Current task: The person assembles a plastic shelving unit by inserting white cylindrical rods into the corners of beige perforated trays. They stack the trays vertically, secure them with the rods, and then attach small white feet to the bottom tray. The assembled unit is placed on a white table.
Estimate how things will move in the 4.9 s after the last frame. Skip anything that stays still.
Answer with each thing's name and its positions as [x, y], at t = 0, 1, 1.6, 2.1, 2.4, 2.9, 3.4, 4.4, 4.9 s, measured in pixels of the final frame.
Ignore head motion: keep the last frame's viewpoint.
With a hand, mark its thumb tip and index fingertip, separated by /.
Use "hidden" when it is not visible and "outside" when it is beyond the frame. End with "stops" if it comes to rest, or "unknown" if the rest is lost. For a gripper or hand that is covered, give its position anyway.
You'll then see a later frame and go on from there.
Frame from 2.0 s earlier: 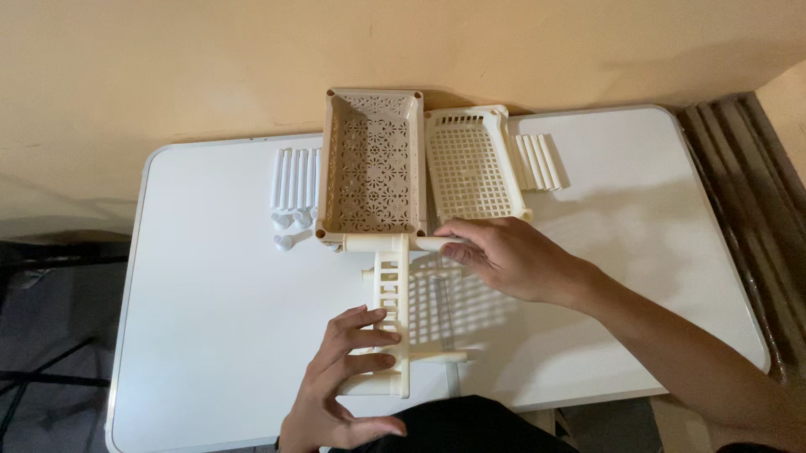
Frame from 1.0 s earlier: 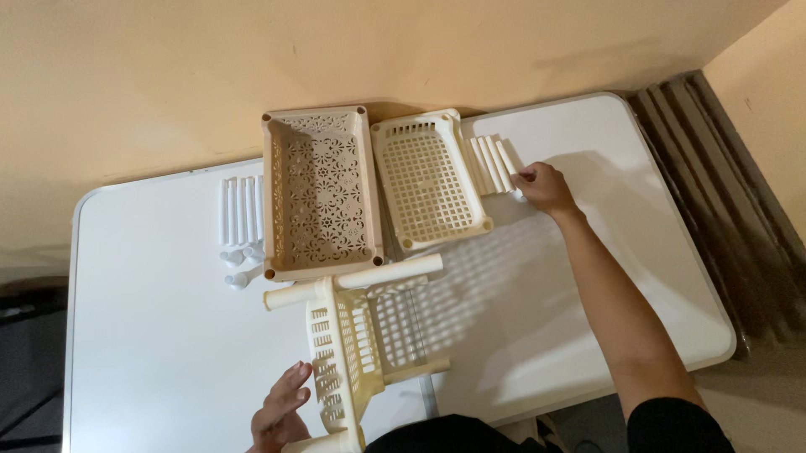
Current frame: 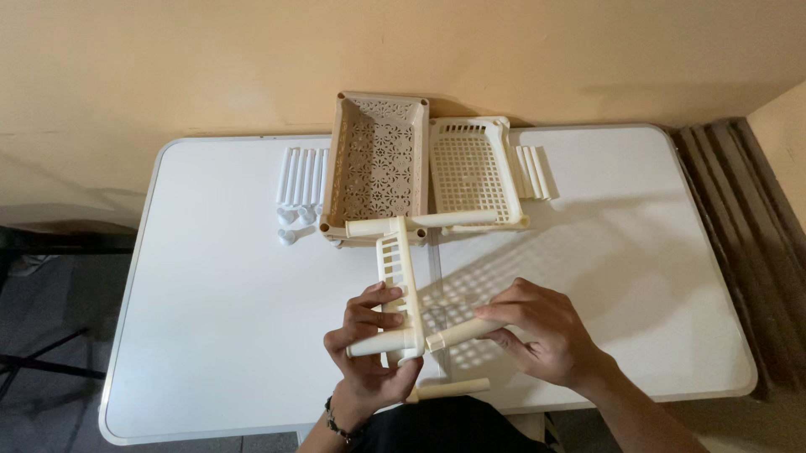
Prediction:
cream perforated tray with feet: [401, 296] [413, 293] [403, 287] [402, 283] [403, 277] [413, 281] [395, 298] [424, 317] [429, 333]
cream plastic rod: [453, 219] [466, 227] [455, 219] [464, 213] [464, 216] [472, 221] [382, 174] [344, 271] [344, 279]
cream plastic rod: [469, 331] [484, 331] [468, 323] [464, 325] [462, 316] [473, 322] [344, 289] [343, 377] [349, 389]
left hand: [414, 342]/[370, 332] [432, 336]/[384, 321] [422, 333]/[373, 320] [415, 332]/[364, 316] [414, 324]/[366, 306] [420, 329]/[375, 309] [325, 302]/[293, 300] [340, 348]/[340, 337] [322, 269]/[322, 268]
right hand: [477, 335]/[481, 314] [488, 346]/[479, 327] [470, 338]/[475, 309] [466, 341]/[466, 307] [464, 331]/[462, 315] [469, 335]/[461, 325] [511, 313]/[491, 321] [498, 305]/[491, 296] [531, 220]/[529, 230]

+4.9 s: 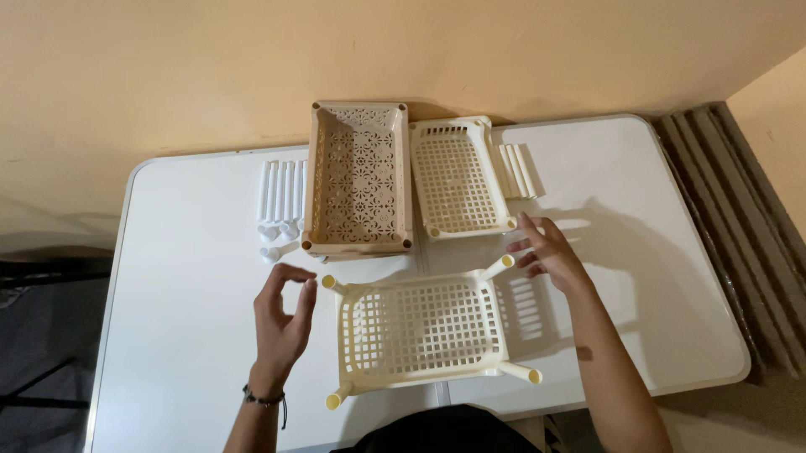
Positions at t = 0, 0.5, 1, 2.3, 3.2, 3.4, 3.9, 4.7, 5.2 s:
cream perforated tray with feet: [419, 331] [419, 331] [419, 331] [419, 331] [468, 333] [467, 329] [466, 326] [460, 327] [466, 332]
cream perforated tray: [458, 177] [466, 178] [520, 178] [461, 274] hidden hidden hidden [452, 230] [481, 233]
cream plastic rod: [334, 286] [334, 286] [334, 286] hidden [377, 245] [380, 245] [382, 240] [377, 240] [388, 246]
cream plastic rod: [339, 396] [339, 396] [339, 396] [339, 396] [405, 325] [422, 319] [427, 314] [428, 308] [433, 310]
left hand: [312, 281]/[313, 279] [383, 218]/[377, 218] [398, 180]/[394, 179] [326, 357]/[333, 280] [413, 334]/[424, 324] [430, 325]/[437, 309] [433, 322]/[431, 288] [435, 319]/[424, 277] [439, 321]/[431, 284]
right hand: [521, 216]/[521, 226] [514, 212]/[518, 209] [582, 202]/[578, 196] [440, 328]/[415, 315] [530, 262]/[495, 257] [530, 263]/[480, 248] [527, 270]/[462, 255] [463, 292]/[441, 252] [470, 294]/[441, 254]

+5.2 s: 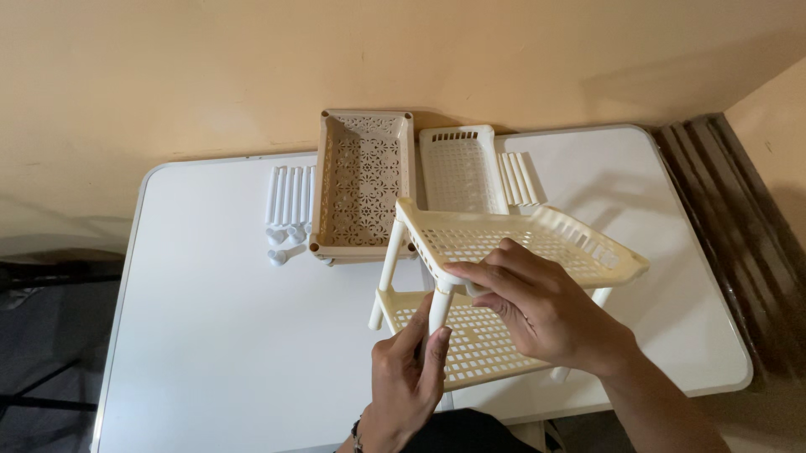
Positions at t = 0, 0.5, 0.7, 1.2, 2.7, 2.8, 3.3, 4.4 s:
cream perforated tray with feet: [471, 340] [471, 341] [480, 352] [474, 357] [413, 250] [398, 246] [391, 241] [389, 308]
cream perforated tray: [514, 248] [518, 250] [525, 261] [528, 267] [530, 226] [514, 222] [500, 225] [496, 285]
cream plastic rod: [392, 254] [394, 256] [404, 262] [407, 266] hidden hidden hidden hidden
cream plastic rod: [438, 318] [437, 320] [438, 321] [461, 351] [491, 354] [482, 346] [483, 340] [448, 392]
left hand: [443, 329]/[434, 292] [441, 331]/[434, 293] [441, 331]/[438, 296] [447, 351]/[455, 322] [495, 368]/[467, 341] [484, 360]/[458, 335] [474, 354]/[446, 332] [409, 271]/[391, 208]
right hand: [475, 303]/[448, 264] [472, 310]/[444, 271] [471, 311]/[446, 272] [466, 335]/[465, 279] [551, 353]/[582, 331] [537, 346]/[562, 325] [547, 368]/[543, 298] [477, 396]/[488, 354]

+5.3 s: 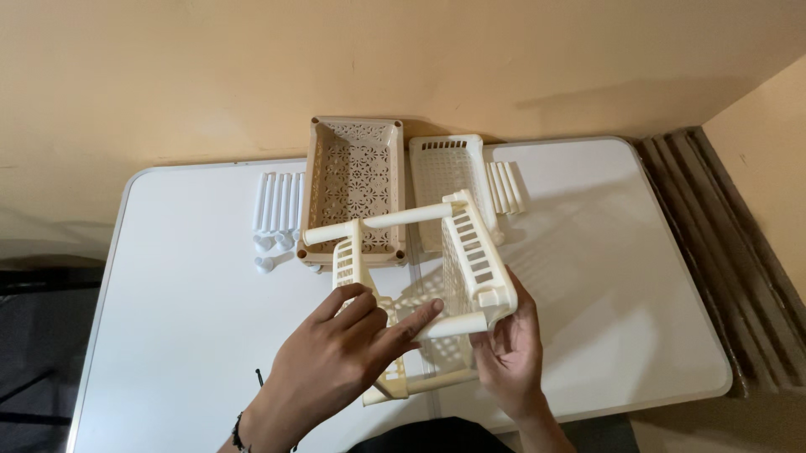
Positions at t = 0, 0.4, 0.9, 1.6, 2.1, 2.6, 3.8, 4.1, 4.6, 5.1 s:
cream perforated tray with feet: [359, 289] [356, 283] [355, 278] [354, 279] [360, 290] [357, 292] [360, 404] [360, 405] [359, 405] [368, 375]
cream perforated tray: [475, 262] [485, 271] [478, 269] [471, 271] [482, 291] [476, 292] [476, 353] [476, 357] [476, 361] [487, 365]
left hand: [408, 347]/[433, 293] [390, 346]/[437, 297] [389, 347]/[437, 299] [388, 345]/[432, 297] [384, 350]/[444, 313] [395, 356]/[445, 321] [377, 339]/[412, 283] [368, 349]/[412, 292] [369, 356]/[420, 295] [398, 372]/[431, 315]
right hand: [471, 324]/[502, 272] [480, 332]/[518, 292] [484, 340]/[507, 301] [482, 345]/[505, 310] [524, 259]/[493, 232] [505, 258]/[481, 226] [483, 351]/[483, 285] [482, 353]/[484, 285] [481, 351]/[481, 291] [498, 379]/[502, 310]

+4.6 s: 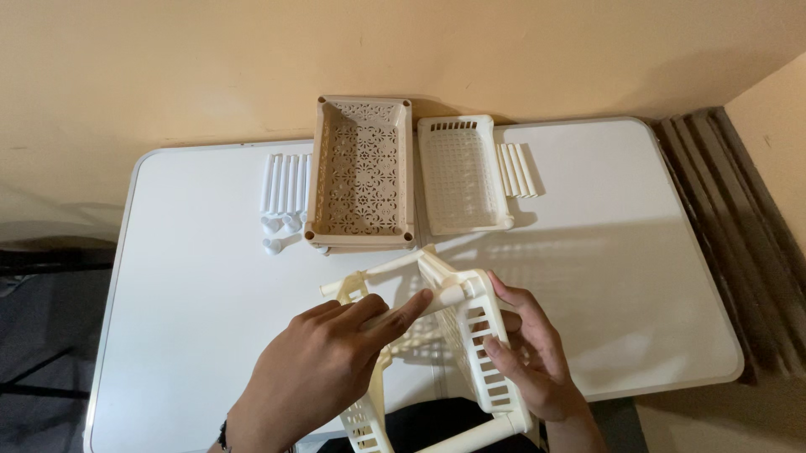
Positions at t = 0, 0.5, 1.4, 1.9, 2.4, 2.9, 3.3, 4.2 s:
cream perforated tray with feet: [365, 396] [374, 366] [405, 274] [372, 196] [347, 172] [345, 182] [389, 265] [401, 313]
cream perforated tray: [485, 352] [497, 357] [545, 279] [506, 181] [467, 149] [460, 152] [480, 186] [405, 294]
cream plastic rod: [392, 264] [406, 264] [472, 154] [440, 57] [389, 40] [376, 41] [344, 126] hidden
cream plastic rod: hidden hidden [479, 233] [439, 141] [398, 116] [387, 111] [365, 133] hidden
left hand: [374, 347]/[428, 285] [405, 365]/[439, 307] [364, 328]/[370, 298] [338, 262]/[330, 216] [318, 249]/[330, 212] [331, 283]/[347, 254] [290, 293]/[262, 264] [306, 338]/[314, 300]
right hand: [490, 342]/[491, 280] [507, 370]/[512, 300] [588, 381]/[591, 329] [520, 295]/[567, 264] [498, 243]/[513, 222] [503, 260]/[523, 245] [573, 278]/[597, 267] [517, 338]/[527, 342]

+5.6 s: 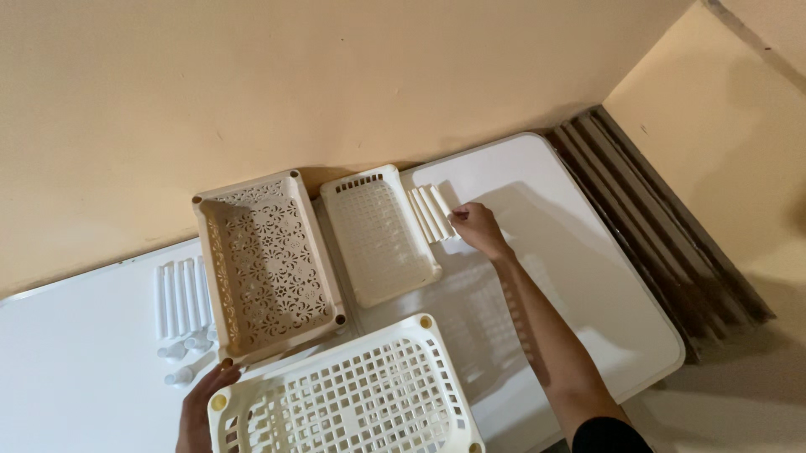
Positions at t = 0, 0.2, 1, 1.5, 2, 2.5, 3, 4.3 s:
cream perforated tray: [346, 405] [345, 403] outside outside outside outside outside outside
cream plastic rod: [446, 210] [456, 205] [467, 389] outside outside outside outside outside
left hand: [223, 391]/[233, 358] [248, 395]/[255, 365] outside outside outside outside outside outside
right hand: [449, 215]/[454, 212] [458, 212]/[459, 211] [501, 336]/[478, 321] outside/[403, 432] outside outside/[389, 444] outside/[398, 434] outside/[399, 444]

